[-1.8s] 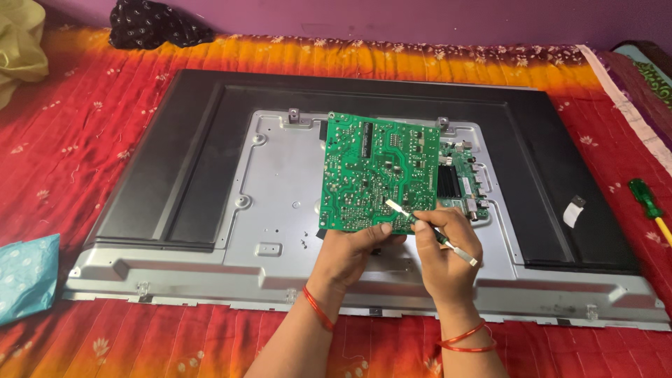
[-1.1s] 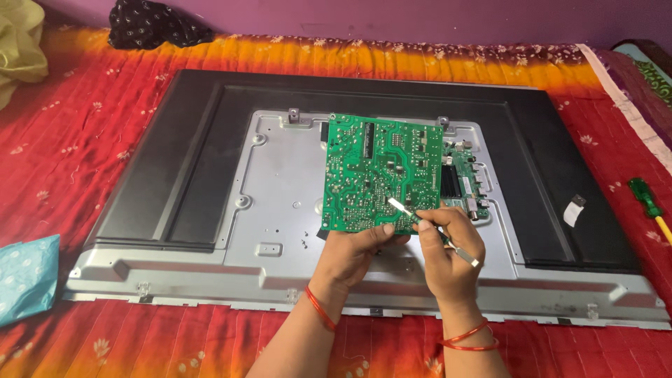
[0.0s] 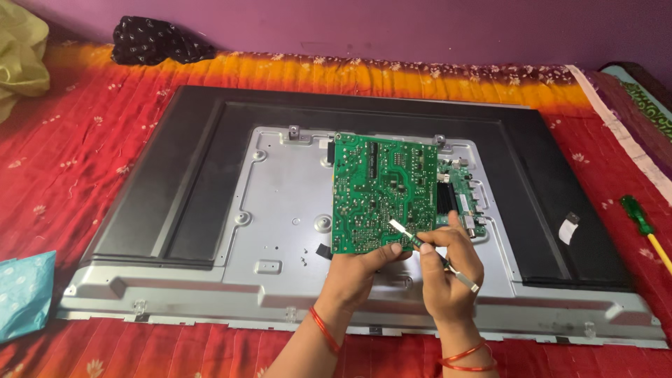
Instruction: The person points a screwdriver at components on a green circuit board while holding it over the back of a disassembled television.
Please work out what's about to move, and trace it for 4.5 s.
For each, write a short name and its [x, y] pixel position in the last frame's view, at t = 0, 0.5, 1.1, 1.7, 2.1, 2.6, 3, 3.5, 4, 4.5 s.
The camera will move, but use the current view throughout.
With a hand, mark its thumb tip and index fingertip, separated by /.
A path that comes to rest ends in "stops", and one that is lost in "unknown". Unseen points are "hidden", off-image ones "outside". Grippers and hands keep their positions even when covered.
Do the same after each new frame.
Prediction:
left hand: [395, 246]/[393, 220] [400, 245]/[397, 222] [403, 246]/[403, 231] stops
right hand: [426, 242]/[422, 236] [408, 244]/[405, 227] [412, 241]/[409, 229] [415, 242]/[410, 235] [411, 242]/[408, 236] stops

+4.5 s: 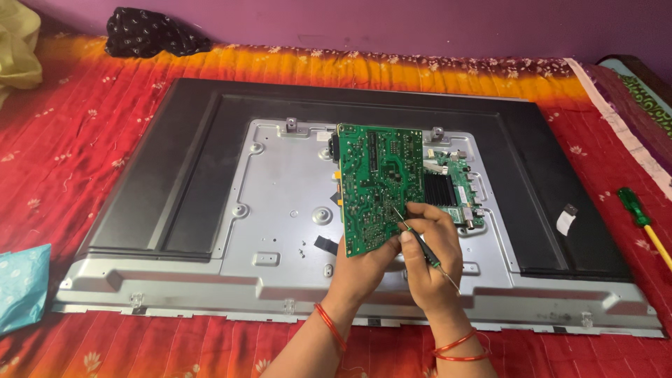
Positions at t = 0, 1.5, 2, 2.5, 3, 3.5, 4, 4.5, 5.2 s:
green circuit board: [381, 186] [396, 189] [390, 188] [386, 188] [386, 188] [387, 187] stops
right hand: [406, 234]/[403, 225] [414, 233]/[411, 227] [408, 235]/[407, 229] [407, 237]/[406, 234] stops

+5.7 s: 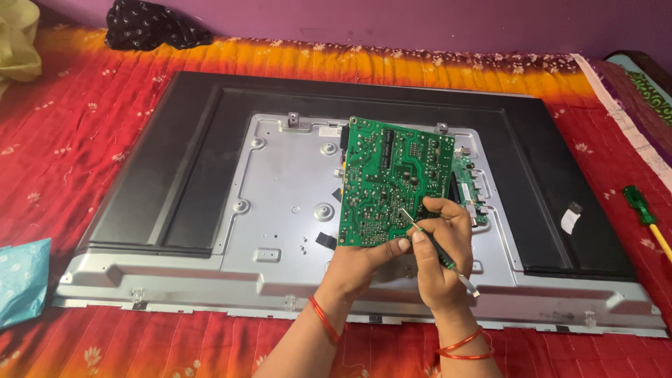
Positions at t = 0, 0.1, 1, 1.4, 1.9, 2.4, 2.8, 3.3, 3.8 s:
right hand: [418, 233]/[412, 233] [418, 233]/[413, 233] [417, 231]/[413, 229] [416, 230]/[412, 223] [415, 228]/[413, 223] [417, 228]/[414, 220] [417, 225]/[417, 217] [422, 227]/[421, 222] [425, 229]/[420, 229]

